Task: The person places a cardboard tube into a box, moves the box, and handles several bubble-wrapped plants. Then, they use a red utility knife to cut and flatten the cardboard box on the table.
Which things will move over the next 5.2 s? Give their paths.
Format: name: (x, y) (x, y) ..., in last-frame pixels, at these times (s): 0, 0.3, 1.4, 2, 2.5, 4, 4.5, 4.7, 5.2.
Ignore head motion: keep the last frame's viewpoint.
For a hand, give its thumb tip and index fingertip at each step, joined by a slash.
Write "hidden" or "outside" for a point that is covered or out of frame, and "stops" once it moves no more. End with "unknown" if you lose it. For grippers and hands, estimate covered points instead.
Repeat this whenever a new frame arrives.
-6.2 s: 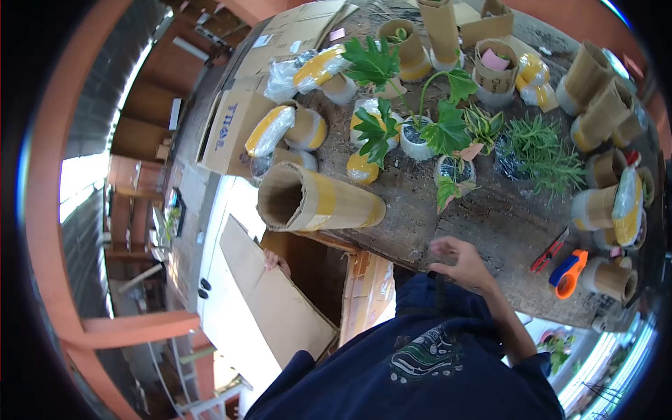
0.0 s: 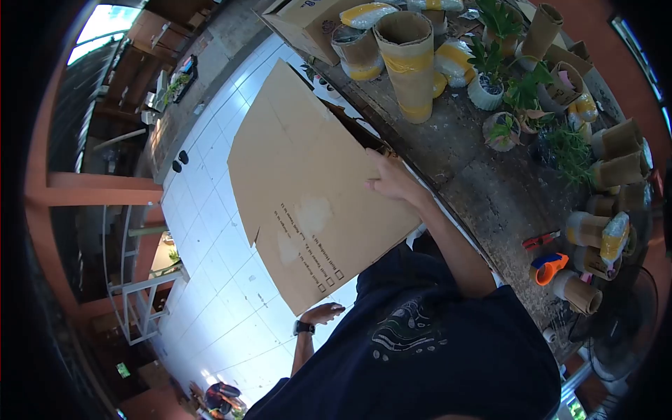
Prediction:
large flattened cardboard box: (313, 184) (301, 185) (328, 177) (338, 185) (355, 189) (370, 196) (370, 185) (374, 186) (352, 176)
red utility knife: (542, 239) (542, 239) (542, 239) (542, 239) (542, 239) (579, 376) (581, 362) (581, 359) hidden
left hand: (338, 307)/(341, 308) (307, 204)/(306, 196) (285, 198)/(308, 183) (373, 265)/(377, 251) (407, 256)/(401, 256) (411, 243)/(402, 244) (413, 240)/(403, 241) (416, 240)/(406, 241) (410, 237)/(402, 237)
right hand: (368, 182)/(368, 153) (386, 185)/(387, 160) (393, 215)/(392, 204) (426, 194)/(431, 189) (485, 221)/(500, 212) (580, 372)/(595, 373) unknown

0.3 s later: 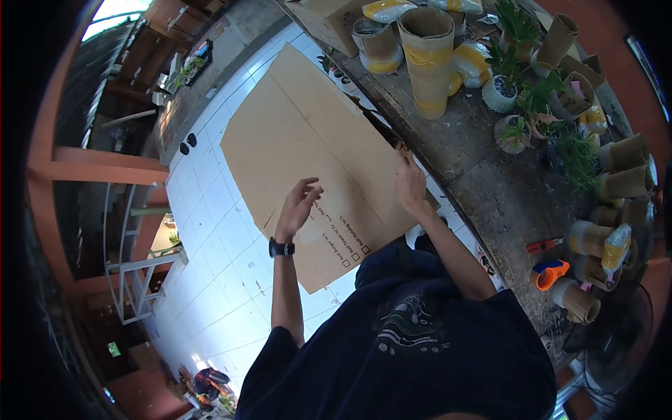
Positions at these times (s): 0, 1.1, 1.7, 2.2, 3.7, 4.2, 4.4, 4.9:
large flattened cardboard box: (313, 168) (342, 160) (353, 166) (370, 170) (385, 178) (386, 167) (389, 168) (369, 157)
red utility knife: (544, 245) (544, 245) (544, 245) (544, 245) (579, 375) (584, 360) (584, 356) hidden
left hand: (318, 186)/(318, 179) (297, 178)/(321, 165) (382, 249)/(387, 234) (415, 243)/(410, 242) (420, 231)/(411, 230) (422, 228)/(413, 228) (425, 228)/(416, 228) (419, 225)/(411, 225)
right hand: (397, 175)/(400, 150) (404, 203)/(403, 191) (436, 187)/(442, 182) (492, 219)/(507, 211) (581, 372)/(595, 373) unknown

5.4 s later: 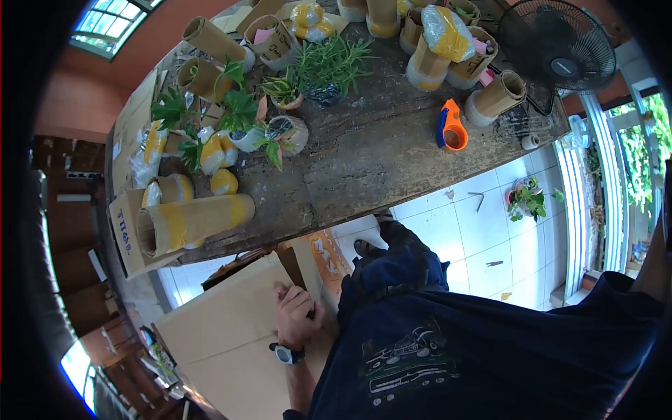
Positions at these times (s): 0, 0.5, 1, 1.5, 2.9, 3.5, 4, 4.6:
large flattened cardboard box: (239, 336) (236, 340) (235, 340) (239, 339) (235, 337) (235, 327) (246, 314) (246, 313)
red utility knife: hidden hidden hidden hidden hidden (576, 177) (491, 152) (494, 134)
right hand: (402, 287)/(399, 262) (444, 311)/(434, 284) (457, 321)/(444, 296) (469, 327)/(450, 305) outside (605, 187)/(584, 172) (496, 142)/(489, 141) (500, 129)/(499, 128)

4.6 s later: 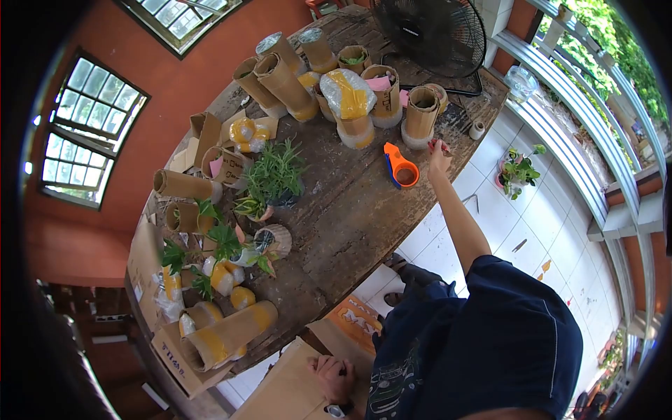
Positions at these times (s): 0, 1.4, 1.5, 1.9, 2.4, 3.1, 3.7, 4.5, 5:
large flattened cardboard box: (292, 391) (291, 409) (292, 411) (288, 408) (288, 410) (290, 411) (289, 413) (287, 411) (287, 405)
red utility knife: (439, 147) (403, 236) (401, 236) (399, 232) (393, 233) (395, 228) stops
right hand: (440, 140)/(440, 140) (393, 238)/(397, 231) (392, 239)/(397, 232) (389, 235)/(397, 230) stops

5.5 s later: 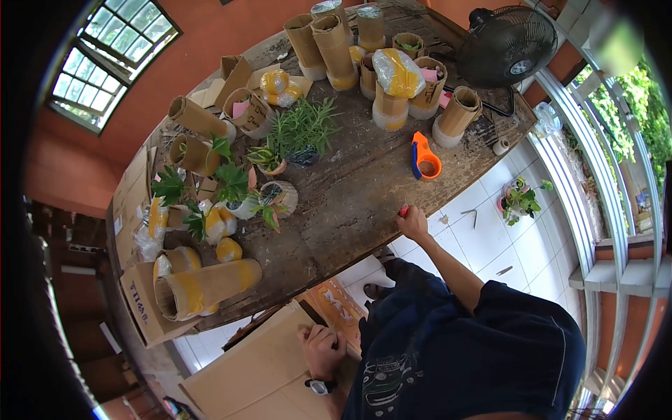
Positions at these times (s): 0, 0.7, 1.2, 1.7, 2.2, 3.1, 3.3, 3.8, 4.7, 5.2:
large flattened cardboard box: (262, 373) (265, 372) (263, 376) (260, 377) (259, 378) (259, 376) (261, 376) (263, 375) (266, 384) (274, 395)
right hand: (398, 215)/(407, 218) (397, 216)/(408, 219) (396, 217)/(406, 220) (395, 217)/(403, 219) (394, 220)/(402, 219) (393, 218)/(400, 217) (393, 217)/(401, 216) (395, 211)/(403, 211) (400, 208)/(405, 204) (403, 209)/(406, 207)

